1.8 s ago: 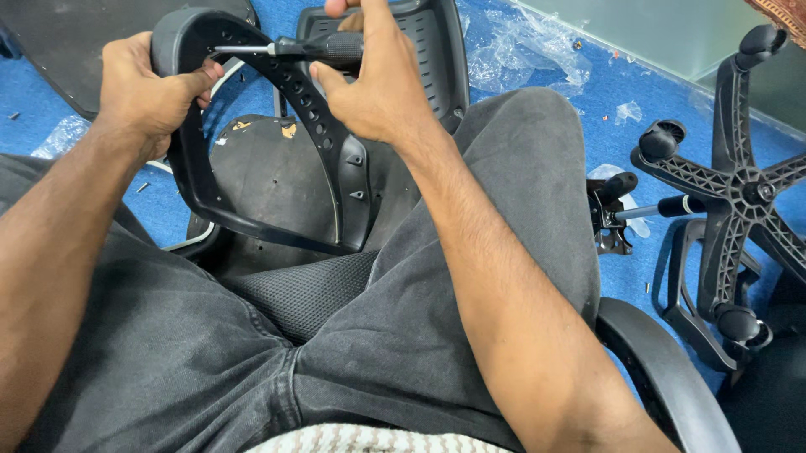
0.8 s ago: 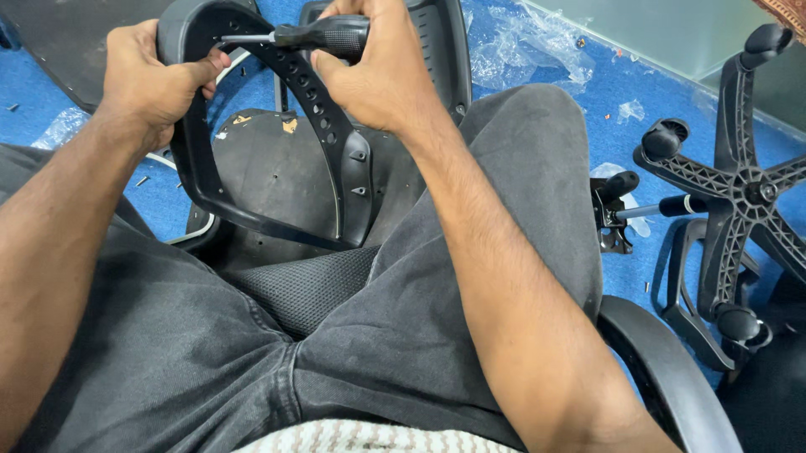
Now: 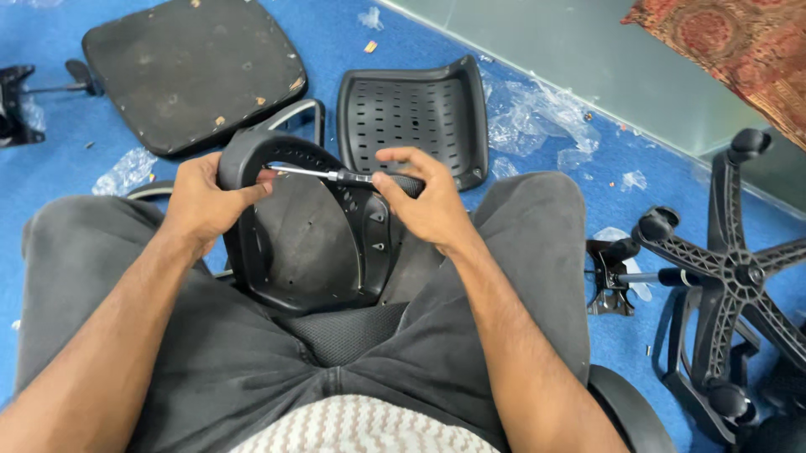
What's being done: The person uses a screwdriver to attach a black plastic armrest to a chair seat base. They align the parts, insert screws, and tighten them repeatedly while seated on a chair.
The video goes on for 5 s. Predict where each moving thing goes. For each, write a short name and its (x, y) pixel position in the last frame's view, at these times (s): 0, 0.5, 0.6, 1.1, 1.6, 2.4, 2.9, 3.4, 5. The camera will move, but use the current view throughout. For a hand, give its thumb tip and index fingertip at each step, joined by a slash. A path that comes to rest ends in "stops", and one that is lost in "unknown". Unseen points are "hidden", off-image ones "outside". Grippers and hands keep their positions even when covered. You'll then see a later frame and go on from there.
black-handled screwdriver: (359, 179) (362, 172) (364, 174) (384, 156) (371, 161) (384, 159) (369, 211) (337, 207) (371, 165)
black plastic loop armrest: (309, 216) (304, 216) (306, 217) (303, 214) (314, 213) (297, 214) (292, 218) (313, 214) (353, 191)
left hand: (270, 185)/(264, 171) (265, 185)/(263, 165) (268, 184)/(266, 165) (269, 172)/(249, 143) (275, 149)/(260, 128) (263, 132)/(269, 141) (280, 137)/(290, 144) (293, 122)/(305, 130) (227, 260)/(232, 269)
right hand: (374, 177)/(375, 159) (378, 185)/(382, 159) (379, 186)/(385, 158) (422, 155)/(418, 152) (413, 152)/(406, 160) (441, 122)/(421, 147) (382, 137)/(370, 166) (302, 180)/(327, 203) (343, 156)/(337, 167)

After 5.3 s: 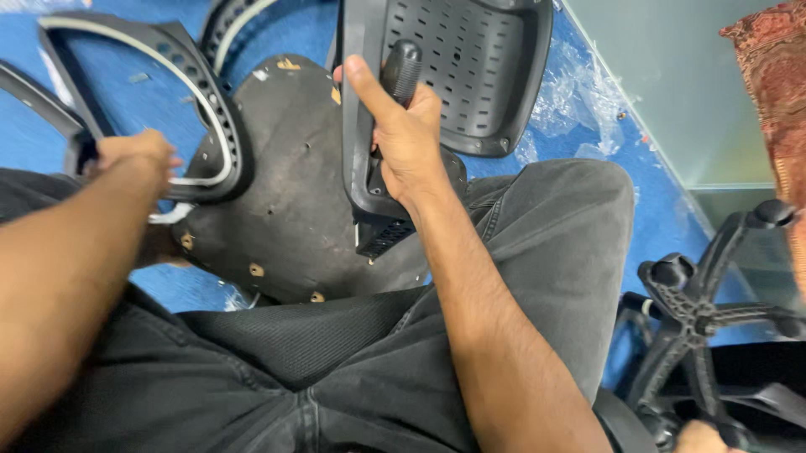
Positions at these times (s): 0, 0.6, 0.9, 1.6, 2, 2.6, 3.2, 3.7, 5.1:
black-handled screwdriver: (394, 101) (344, 116) (288, 162) (378, 113) (365, 118) (320, 131) (344, 122) (422, 112) (449, 125)
black plastic loop armrest: (368, 120) (369, 109) (342, 103) (306, 120) (281, 112) (280, 130) (283, 152) (319, 148) (336, 117)
left hand: (172, 120)/(184, 134) outside outside/(283, 5) (260, 9)/(249, 56) outside/(210, 55) (215, 57)/(200, 88) (224, 140)/(212, 121) (282, 107)/(274, 104) (274, 122)/(269, 111)
right hand: (352, 62)/(342, 75) (300, 122)/(324, 98) (267, 177)/(292, 138) (378, 90)/(379, 103) (391, 108)/(386, 112) (345, 113)/(339, 113) (369, 114)/(374, 106) (464, 89)/(457, 93) (493, 99)/(479, 108)

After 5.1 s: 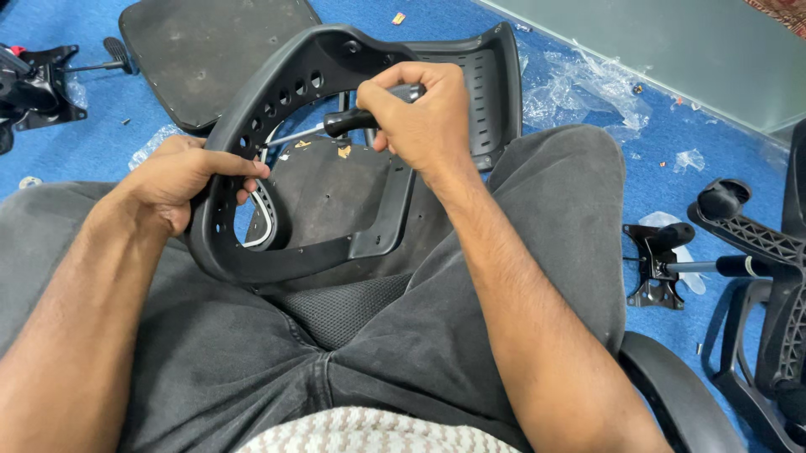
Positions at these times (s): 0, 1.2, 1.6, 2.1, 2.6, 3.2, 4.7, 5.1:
black-handled screwdriver: (346, 121) (335, 135) (342, 130) (337, 120) (343, 120) (346, 107) (370, 86) (355, 79)
black plastic loop armrest: (302, 157) (294, 162) (293, 144) (291, 140) (290, 136) (286, 133) (287, 127) (299, 125)
left hand: (259, 172)/(257, 168) (255, 175)/(245, 175) (261, 164)/(247, 158) (259, 158)/(248, 153) (257, 149)/(247, 146) (255, 144)/(244, 140) (247, 132)/(239, 130) (256, 131)/(247, 124)
right hand: (365, 91)/(364, 102) (358, 115)/(364, 131) (362, 104)/(366, 93) (359, 101)/(374, 63) (373, 93)/(387, 70) (371, 94)/(381, 75) (400, 50)/(407, 45) (392, 30)/(390, 49)

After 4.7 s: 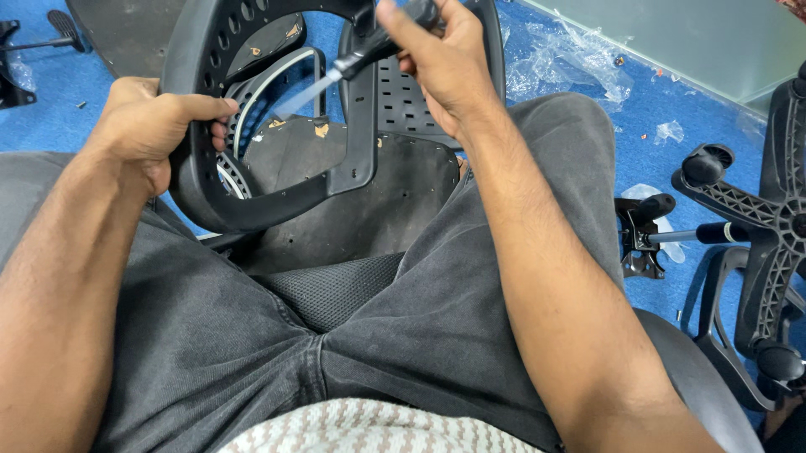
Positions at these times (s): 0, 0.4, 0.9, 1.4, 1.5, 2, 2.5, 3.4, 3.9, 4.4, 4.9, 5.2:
black-handled screwdriver: (359, 57) (343, 48) (340, 141) (332, 170) (332, 170) (327, 145) (327, 38) (328, 52) (328, 55) (328, 56) (326, 69) (330, 72)
black plastic loop armrest: (271, 101) (284, 99) (291, 104) (303, 131) (301, 131) (293, 148) (284, 114) (279, 119) (280, 121) (280, 121) (279, 125) (274, 124)
left hand: (229, 106)/(220, 104) (238, 104)/(229, 97) (244, 113)/(235, 105) (281, 145)/(276, 139) (280, 146)/(275, 141) (281, 139)/(268, 144) (234, 115)/(228, 118) (239, 124)/(234, 128) (238, 123)/(234, 127) (237, 122)/(233, 127) (239, 128)/(232, 131) (239, 128)/(234, 135)
right hand: (389, 17)/(396, 12) outside/(378, 17) (300, 63)/(306, 75) (285, 121)/(290, 131) (285, 122)/(291, 132) (299, 104)/(308, 91) outside/(362, 0) (343, 14)/outside (343, 17)/(368, 0) (345, 17)/(369, 4) (356, 15)/(364, 33) (363, 25)/(371, 47)

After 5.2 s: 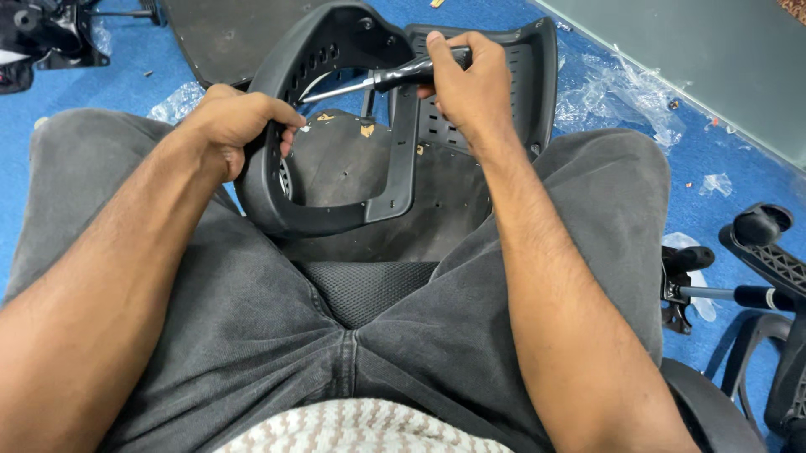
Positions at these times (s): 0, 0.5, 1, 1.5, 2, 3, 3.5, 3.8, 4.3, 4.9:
black-handled screwdriver: (393, 77) (390, 75) (402, 82) (394, 82) (391, 45) (363, 35) (365, 37) (365, 38) (388, 79) (391, 89)
black plastic loop armrest: (330, 120) (326, 119) (336, 119) (329, 116) (319, 105) (322, 110) (325, 115) (322, 114) (315, 122) (319, 128)
left hand: (297, 119)/(291, 125) (299, 118)/(294, 125) (301, 120)/(294, 127) (296, 120)/(290, 124) (286, 111)/(280, 118) (271, 90)/(265, 93) (278, 95)/(271, 96) (278, 93)/(271, 96) (287, 121)/(276, 128) (296, 125)/(288, 131)
right hand: (434, 36)/(435, 59) (426, 42)/(426, 51) (432, 52)/(433, 61) (429, 54)/(430, 59) (423, 18)/outside outside/(428, 23) (435, 6)/(425, 25) (435, 8)/(425, 26) (422, 47)/(423, 66) (425, 53)/(434, 50)

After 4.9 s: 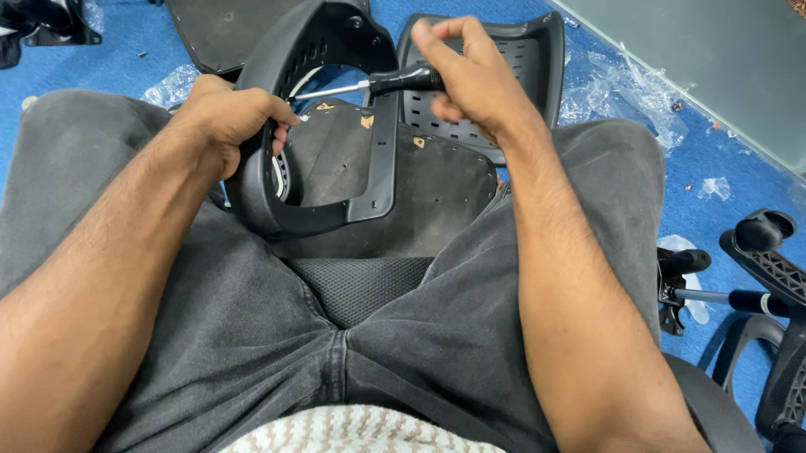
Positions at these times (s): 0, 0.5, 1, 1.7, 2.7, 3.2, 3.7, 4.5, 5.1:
black-handled screwdriver: (388, 82) (386, 62) (378, 49) (384, 40) (411, 32) (402, 52) (403, 65) (382, 161) (358, 185)
black plastic loop armrest: (315, 120) (312, 116) (311, 107) (317, 108) (340, 151) (339, 150) (339, 150) (336, 139) (334, 171)
left hand: (291, 117)/(282, 122) (289, 118)/(281, 123) (278, 103)/(268, 115) (283, 101)/(274, 111) (356, 140)/(314, 135) (294, 61)/(283, 53) (302, 69)/(303, 74) (281, 63)/(299, 86) (302, 132)/(311, 145)
right hand: (424, 46)/(432, 44) (430, 15)/(434, 35) (422, 5)/(423, 30) (427, 19)/(430, 25) (450, 22)/(450, 25) (447, 36)/(448, 45) (444, 42)/(446, 48) (349, 75)/(361, 102) (320, 129)/(336, 141)

